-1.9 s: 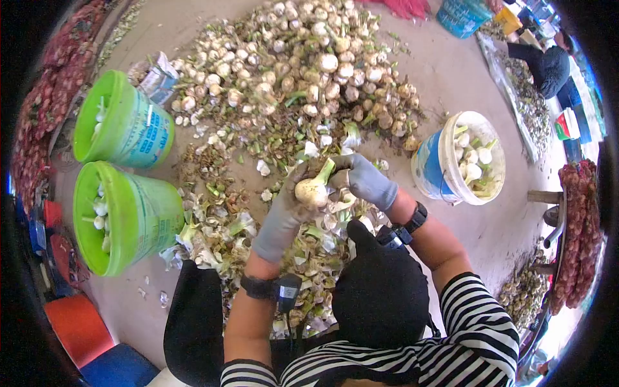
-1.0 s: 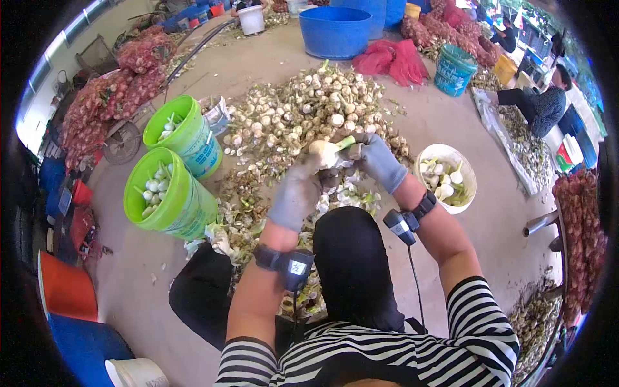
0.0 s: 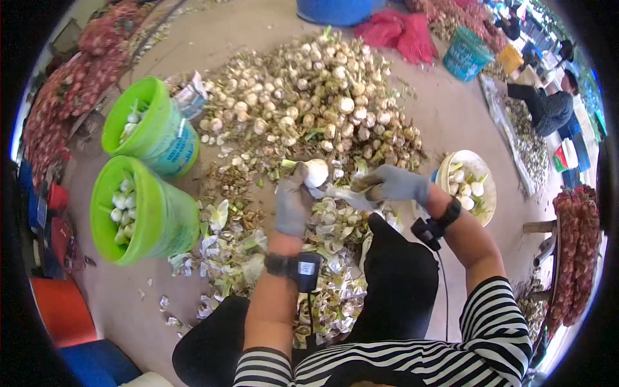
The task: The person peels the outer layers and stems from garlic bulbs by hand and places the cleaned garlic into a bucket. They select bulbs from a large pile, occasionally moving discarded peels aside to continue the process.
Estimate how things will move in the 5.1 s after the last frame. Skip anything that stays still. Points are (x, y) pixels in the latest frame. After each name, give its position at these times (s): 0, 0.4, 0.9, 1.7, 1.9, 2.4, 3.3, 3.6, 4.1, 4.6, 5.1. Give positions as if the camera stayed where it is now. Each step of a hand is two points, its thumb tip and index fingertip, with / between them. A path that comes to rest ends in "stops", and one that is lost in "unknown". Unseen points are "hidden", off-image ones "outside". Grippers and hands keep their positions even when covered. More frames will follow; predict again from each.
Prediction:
garlic bulb with green stem: (315, 172) (327, 172) (332, 174) (267, 165) (142, 138) hidden hidden hidden hidden hidden hidden
garlic bulb with green stem: (346, 104) (346, 104) (346, 104) (346, 104) (346, 104) (349, 103) (340, 158) (343, 160) (329, 160) (340, 167) (319, 162)
left hand: (303, 165)/(318, 160) (322, 163)/(323, 160) (327, 167)/(330, 165) (252, 162)/(261, 157) (169, 156)/(169, 138) (354, 110)/(348, 98) (343, 147)/(341, 146) (344, 154)/(341, 151) (323, 148)/(331, 151) (333, 157)/(335, 155) (309, 155)/(320, 153)
right hand: (369, 197)/(357, 192) (345, 173)/(341, 171) (345, 179)/(347, 177) (356, 173)/(353, 169) (363, 176)/(357, 171) (361, 148)/(365, 149) (357, 160)/(352, 154) (362, 169)/(356, 163) (379, 171)/(367, 166) (356, 172)/(355, 170) (359, 169)/(353, 166)

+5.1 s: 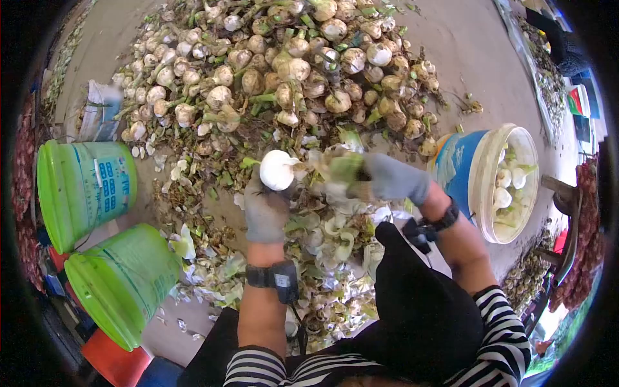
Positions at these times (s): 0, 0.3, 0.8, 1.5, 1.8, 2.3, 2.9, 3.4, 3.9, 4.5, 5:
garlic bulb with green stem: (277, 170) (304, 172) (187, 160) hidden hidden hidden hidden hidden hidden hidden hidden
heap of unpeeled garlic bulbs: (219, 85) (219, 85) (219, 85) (219, 85) (219, 85) (222, 90) (230, 93) (258, 114) (275, 116) (301, 125) (300, 139)
left hand: (255, 169)/(275, 156) (282, 159)/(298, 154) (165, 174)/(175, 156) (128, 124)/(111, 132) (127, 110)/(117, 116) (153, 118)/(148, 113) (155, 87)/(148, 82) (207, 108)/(205, 97) (191, 118)/(191, 108) (237, 100)/(227, 91) (118, 167)/(114, 150)
right hand: (348, 192)/(336, 179) (327, 194)/(326, 191) (345, 187)/(332, 160) (382, 146)/(365, 126) (382, 133)/(368, 115) (297, 76)/(279, 56) (182, 42)/(192, 31) (216, 63)/(218, 52) (214, 37)/(215, 31) (256, 57)/(245, 56) (219, 73)/(208, 67)

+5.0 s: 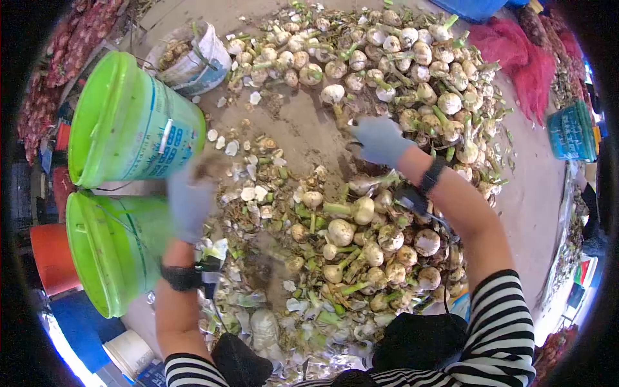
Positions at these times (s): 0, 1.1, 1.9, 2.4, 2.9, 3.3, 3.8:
green bucket with blue label: (135, 122) (133, 141) (199, 139) stops
green bucket with faded label: (121, 252) (121, 252) (132, 250) (146, 276) (153, 275) stops
left hand: (213, 175)/(217, 153) (104, 214)/(111, 190) (134, 307)/(131, 300) (138, 362)/(142, 347) unknown
right hand: (361, 149)/(353, 131) (146, 107)/(142, 107) (500, 269)/(489, 263) (578, 295)/(569, 278) unknown

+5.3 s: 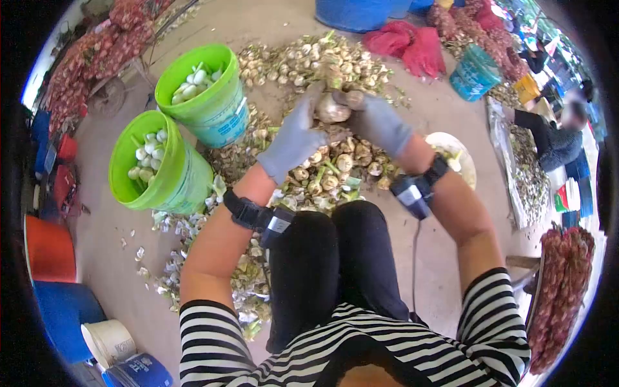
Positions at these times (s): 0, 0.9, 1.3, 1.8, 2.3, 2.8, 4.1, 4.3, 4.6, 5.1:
garlic bulb with green stem: (332, 108) (299, 128) (301, 175) (308, 188) (311, 188) (296, 185) (302, 186) (300, 192) (290, 187) (281, 183)
left hand: (334, 132)/(321, 87) (299, 138)/(304, 123) (301, 179)/(305, 165) (307, 189)/(307, 177) (309, 187)/(312, 181) (288, 176)/(297, 181) (290, 174)/(293, 172) (295, 182)/(296, 183) (282, 174)/(293, 178) (271, 175)/(283, 173)
right hand: (339, 100)/(327, 96) (305, 119)/(311, 128) (313, 174)/(313, 170) (319, 194)/(318, 192) (323, 206)/(319, 200) (317, 204)/(312, 200) (307, 192)/(313, 198) (301, 197)/(307, 198) (321, 205)/(321, 204) (312, 207)/(321, 198)

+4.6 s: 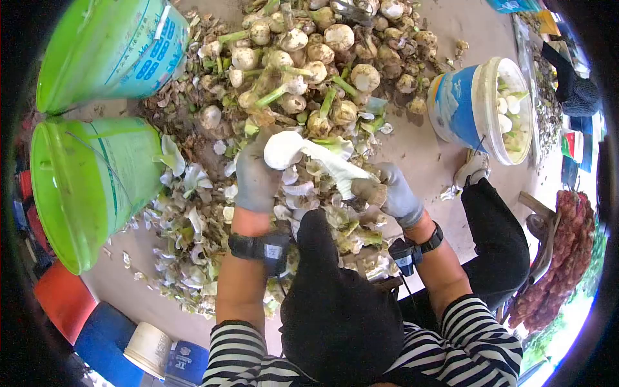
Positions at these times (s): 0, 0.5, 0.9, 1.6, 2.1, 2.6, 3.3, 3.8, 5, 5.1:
garlic bulb with green stem: (282, 150) (264, 142) (192, 87) hidden hidden hidden hidden hidden hidden hidden
garlic bulb with green stem: (319, 125) (319, 125) (319, 125) (310, 138) (303, 167) (303, 166) (311, 150) (311, 165) (243, 145) (37, 216)
left hand: (263, 129)/(285, 131) (241, 133)/(263, 122) (146, 87)/(165, 67) (310, 153)/(305, 129) (304, 189)/(289, 159) (311, 179)/(302, 147) (311, 153)/(313, 137) (304, 150)/(309, 142) (206, 152)/(216, 134) (77, 216)/(78, 149)
right hand: (355, 195)/(352, 188) (336, 192)/(345, 163) (323, 192)/(332, 185) (321, 112)/(333, 109) (329, 145)/(325, 144) (321, 155)/(314, 153) (340, 159)/(334, 151) (344, 180)/(332, 169) (367, 187)/(368, 173) (367, 151)/(373, 143)

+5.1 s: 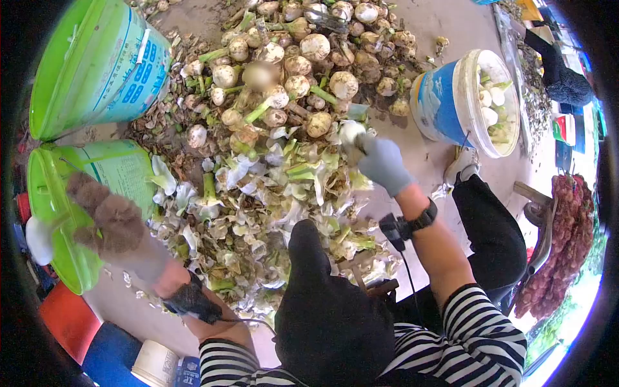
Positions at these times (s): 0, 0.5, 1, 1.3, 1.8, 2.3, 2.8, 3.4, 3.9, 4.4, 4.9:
garlic bulb with green stem: (319, 124) (312, 147) (301, 172) (297, 170) (279, 163) (288, 176) (297, 175) (265, 173) (285, 168) (291, 180) (45, 96)
left hand: (76, 239)/(72, 178) (301, 160)/(295, 140) (306, 185)/(299, 149) (285, 158)/(292, 149) (269, 155)/(277, 147) (274, 170)/(278, 154) (287, 178)/(276, 158) (242, 162)/(259, 151) (271, 184)/(268, 161) (270, 193)/(272, 172) (64, 160)/(78, 102)
right hand: (350, 159)/(355, 150) (320, 138)/(329, 135) (332, 170)/(323, 160) (336, 185)/(326, 181) (356, 171)/(348, 158) (333, 174)/(334, 168) (306, 184)/(319, 175) (321, 179)/(328, 167) (309, 175)/(322, 168) (305, 179)/(315, 175) (349, 189)/(349, 183)

